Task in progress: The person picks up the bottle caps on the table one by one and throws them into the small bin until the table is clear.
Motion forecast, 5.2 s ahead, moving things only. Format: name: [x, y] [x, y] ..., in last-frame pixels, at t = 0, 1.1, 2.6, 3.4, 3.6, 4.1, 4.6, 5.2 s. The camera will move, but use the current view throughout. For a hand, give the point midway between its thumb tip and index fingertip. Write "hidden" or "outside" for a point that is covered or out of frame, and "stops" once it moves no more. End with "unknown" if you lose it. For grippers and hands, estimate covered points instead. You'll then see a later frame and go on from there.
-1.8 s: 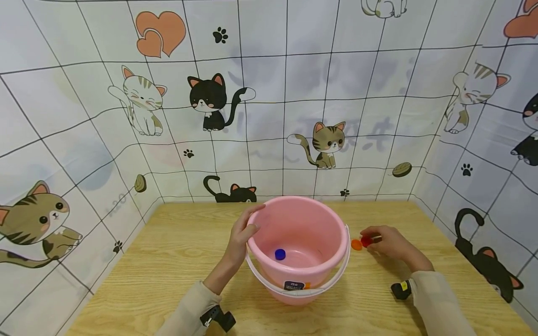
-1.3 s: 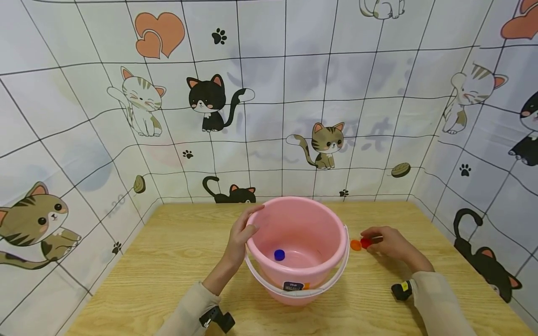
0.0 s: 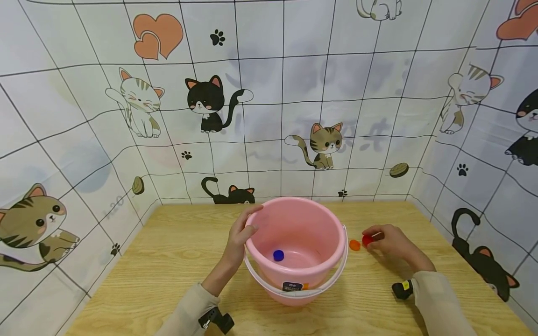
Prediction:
red bottle cap: [367, 240] [366, 237] [355, 229] [352, 227] [352, 228] [351, 226] [350, 226] [345, 221]
right hand: [369, 242] [368, 237] [356, 230] [353, 228] [353, 229] [351, 228] [349, 229] [346, 225]

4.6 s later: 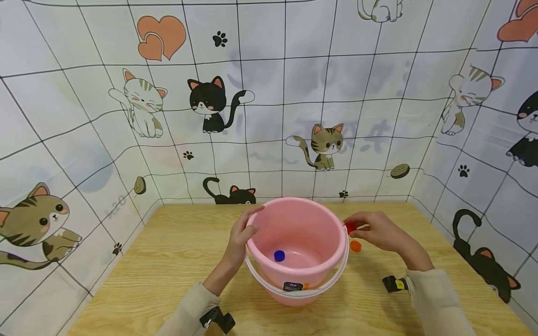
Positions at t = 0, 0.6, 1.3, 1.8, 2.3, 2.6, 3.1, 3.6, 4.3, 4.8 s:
red bottle cap: [351, 227] [346, 222] [344, 217] [341, 210] [333, 201] [326, 198] [319, 190] [311, 188] [302, 189] [301, 190]
right hand: [350, 229] [346, 226] [345, 219] [343, 213] [335, 204] [328, 200] [321, 192] [313, 191] [303, 194] [303, 194]

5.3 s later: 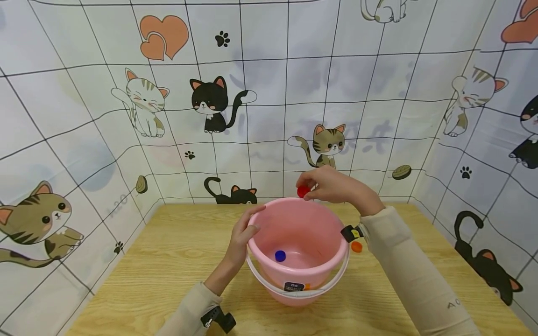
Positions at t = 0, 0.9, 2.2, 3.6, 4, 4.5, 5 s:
right hand: [305, 195] [306, 194] [306, 197] [324, 202] [334, 208] [344, 223] [346, 229]

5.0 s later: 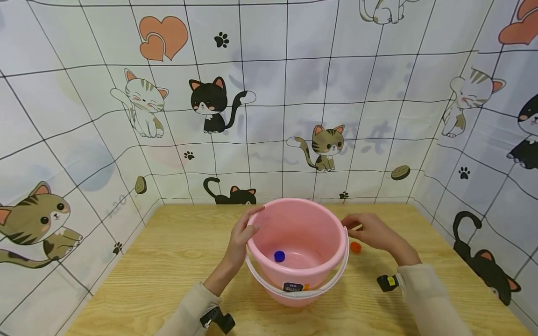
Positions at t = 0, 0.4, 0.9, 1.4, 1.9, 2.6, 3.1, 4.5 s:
right hand: [345, 230] [346, 232] [347, 232] [350, 233] [353, 235] [354, 240] [354, 245] [356, 247]

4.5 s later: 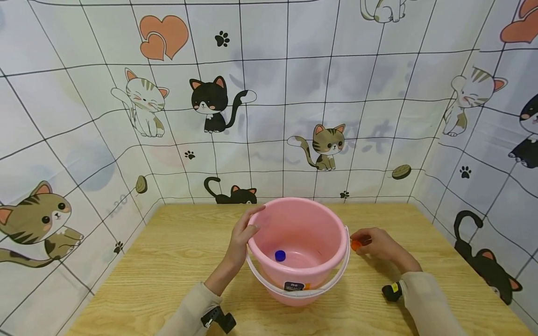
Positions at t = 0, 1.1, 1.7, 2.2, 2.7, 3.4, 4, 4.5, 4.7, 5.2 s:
orange bottle cap: [356, 245] [356, 244] [356, 243] [355, 241] [353, 238] [353, 236] [353, 233] [352, 230] stops
right hand: [357, 246] [356, 245] [357, 245] [355, 244] [354, 241] [351, 238] [351, 236] [350, 234] stops

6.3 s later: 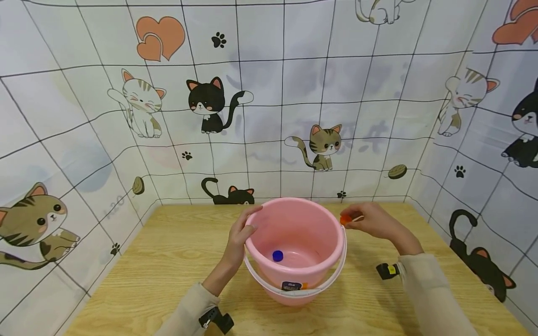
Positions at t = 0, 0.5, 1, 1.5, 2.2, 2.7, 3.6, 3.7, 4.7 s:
orange bottle cap: [346, 219] [342, 213] [337, 208] [333, 202] [326, 193] [317, 189] [307, 186] [305, 186] [297, 189]
right hand: [346, 222] [344, 215] [339, 211] [334, 205] [327, 196] [318, 192] [308, 189] [307, 189] [298, 193]

